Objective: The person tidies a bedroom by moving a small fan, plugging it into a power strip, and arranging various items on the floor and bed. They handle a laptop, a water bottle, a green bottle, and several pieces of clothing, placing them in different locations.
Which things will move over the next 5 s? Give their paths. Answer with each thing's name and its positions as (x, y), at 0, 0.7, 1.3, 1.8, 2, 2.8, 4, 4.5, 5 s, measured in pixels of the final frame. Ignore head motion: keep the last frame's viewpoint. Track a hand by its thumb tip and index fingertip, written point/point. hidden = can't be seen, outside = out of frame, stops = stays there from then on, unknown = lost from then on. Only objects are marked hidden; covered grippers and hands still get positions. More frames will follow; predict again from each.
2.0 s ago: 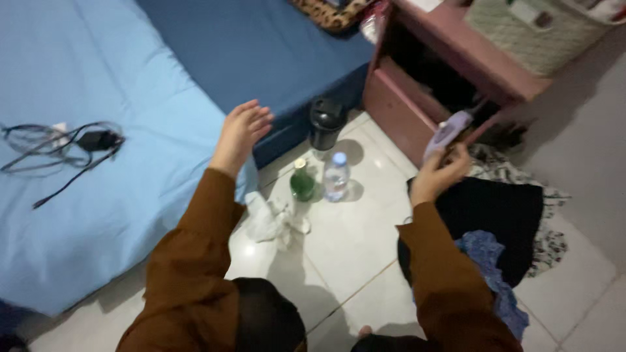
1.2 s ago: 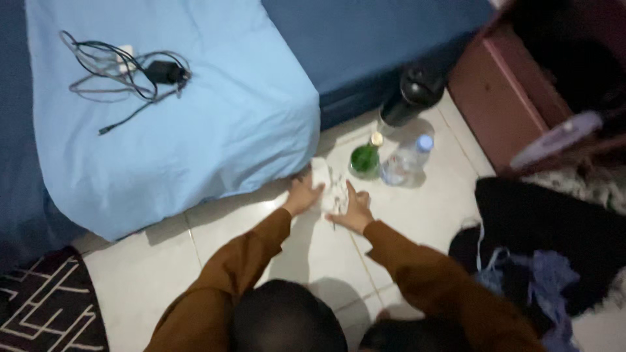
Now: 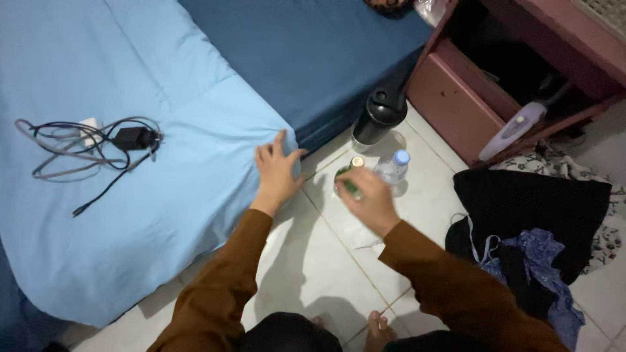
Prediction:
green glass bottle: (349, 176) (400, 164) (413, 143) (413, 143) (413, 143) (413, 143) hidden hidden hidden
clear water bottle with blue cap: (392, 170) (446, 157) (505, 110) (505, 110) (505, 110) (505, 110) hidden hidden hidden
crumpled white tissues: (360, 233) (360, 233) (419, 208) (466, 175) (466, 175) (466, 175) hidden hidden hidden
left hand: (304, 179)/(306, 148) (407, 162)/(402, 150) (379, 206)/(367, 185) (395, 208)/(400, 198) (387, 168)/(392, 161) outside outside outside outside/(189, 7)
right hand: (342, 187)/(344, 178) (443, 149)/(459, 144) (393, 223)/(398, 198) (406, 229)/(410, 204) (428, 214)/(433, 195) outside/(443, 1) outside outside outside

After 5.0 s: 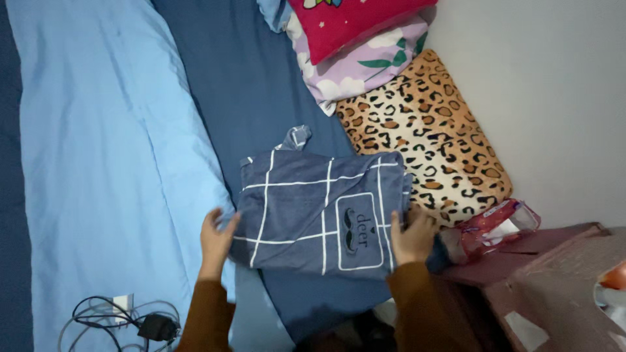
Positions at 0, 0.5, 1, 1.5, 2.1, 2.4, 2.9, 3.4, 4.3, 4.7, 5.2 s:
blue checked deer blanket: (323, 210) (315, 215) (302, 228) (318, 221) (321, 217) (315, 219) (316, 221) (334, 181) (429, 126) (429, 127) (434, 130)
left hand: (239, 220)/(219, 212) (267, 173)/(263, 162) (250, 218)/(252, 202) (264, 269)/(271, 244) (258, 154)/(252, 147) (284, 185)/(276, 163) (258, 257)/(230, 269) (282, 179)/(291, 173) (411, 170)/(387, 158) (420, 192)/(397, 167) (421, 221)/(399, 192)
right hand: (394, 217)/(415, 214) (379, 174)/(388, 166) (357, 151)/(358, 143) (299, 192)/(298, 182) (372, 184)/(376, 168) (335, 203)/(345, 180) (379, 232)/(415, 232) (403, 217)/(399, 206) (465, 192)/(485, 206) (489, 175)/(522, 164) (446, 192)/(474, 182)

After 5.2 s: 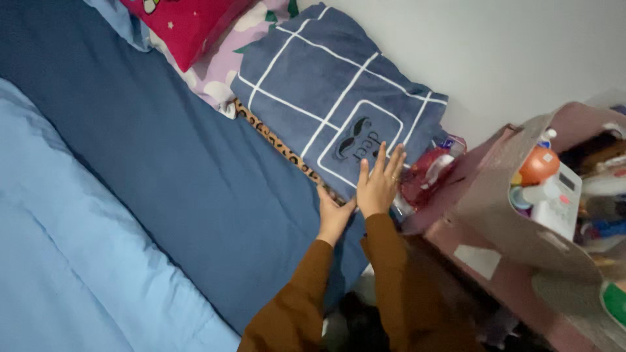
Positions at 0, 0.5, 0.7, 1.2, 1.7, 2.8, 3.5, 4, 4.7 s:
black shaker bottle: hidden (351, 324) (351, 324) (349, 308) (362, 327) outside outside stops
blue checked deer blanket: (337, 103) (342, 204) stops
left hand: (357, 196)/(328, 177) (317, 277)/(313, 263) (292, 327)/(286, 309) outside/(338, 328) outside/(367, 339) outside outside outside outside
right hand: (364, 161)/(385, 142) (343, 265)/(355, 241) (393, 333)/(394, 316) outside outside outside outside outside outside

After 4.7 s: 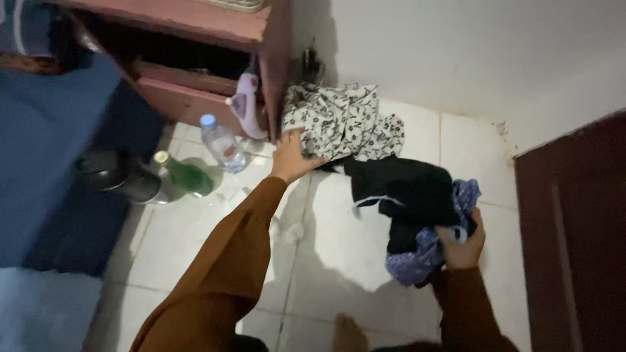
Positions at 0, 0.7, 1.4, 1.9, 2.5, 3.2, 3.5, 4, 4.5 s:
bunch of black and blue clothes: (419, 215) (441, 218) (337, 143) (346, 172) (404, 252) stops
white cloth with black pattern: (340, 122) (356, 136) (343, 208) (350, 232) (353, 251) (367, 214) (366, 233) (350, 238) (320, 251)
left hand: (325, 161)/(301, 131) (347, 183)/(346, 170) (315, 242)/(324, 229) (311, 212)/(306, 179) (323, 243)/(325, 201) (322, 214)/(310, 202) (345, 229)/(333, 203) (337, 280)/(337, 247) (276, 258)/(272, 234)
right hand: (433, 224)/(456, 204) (457, 218)/(485, 203) (330, 149)/(336, 120) (354, 218)/(347, 201) (350, 146)/(382, 118) (359, 266)/(353, 241) (360, 264)/(354, 243) (351, 274)/(376, 235) (358, 241)/(376, 202)

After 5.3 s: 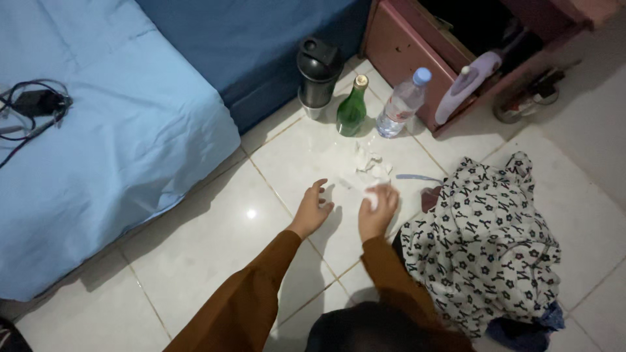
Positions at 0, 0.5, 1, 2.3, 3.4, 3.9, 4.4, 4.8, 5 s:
crumpled white tissues: (368, 184) (362, 168) (370, 146) (220, 202) (119, 302) (185, 256) (376, 174) (266, 190) (231, 232)
left hand: (332, 205)/(326, 180) (329, 200)/(321, 180) (318, 199)/(317, 182) (161, 216)/(199, 215) outside outside (145, 220)/(148, 206) (197, 208)/(197, 189) (204, 222)/(192, 210)
right hand: (368, 204)/(367, 195) (349, 174)/(337, 160) (351, 141)/(358, 129) (178, 198)/(205, 210) (78, 329)/(85, 322) (149, 278)/(158, 269) (357, 174)/(367, 169) (261, 203)/(253, 194) (234, 244)/(221, 239)

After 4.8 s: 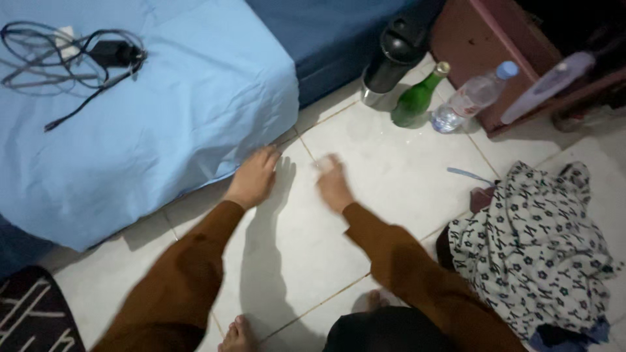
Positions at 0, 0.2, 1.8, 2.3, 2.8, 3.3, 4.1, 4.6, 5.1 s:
green glass bottle: (417, 99) (417, 99) (417, 99) (417, 99) (400, 88) (307, 137) (348, 107) (381, 118) (405, 139)
clear water bottle with blue cap: (472, 99) (472, 99) (472, 99) (472, 99) (472, 99) (472, 99) (472, 99) (472, 99) (481, 87)
crumpled white tissues: (322, 165) (282, 203) (405, 163) (411, 134) (378, 193) (432, 115) (396, 177) (398, 178) (397, 184)
left hand: (271, 173)/(277, 152) (265, 189)/(254, 174) (254, 174)/(263, 173) (383, 125)/(377, 107) (438, 78)/(430, 58) (340, 123)/(332, 109) (381, 97)/(374, 85) (415, 112)/(409, 91) (528, 77)/(556, 51)
right hand: (323, 178)/(317, 167) (294, 218)/(279, 210) (400, 173)/(395, 162) (411, 147)/(405, 133) (373, 203)/(367, 197) (423, 124)/(418, 108) (400, 193)/(387, 180) (401, 191)/(391, 181) (397, 194)/(389, 184)

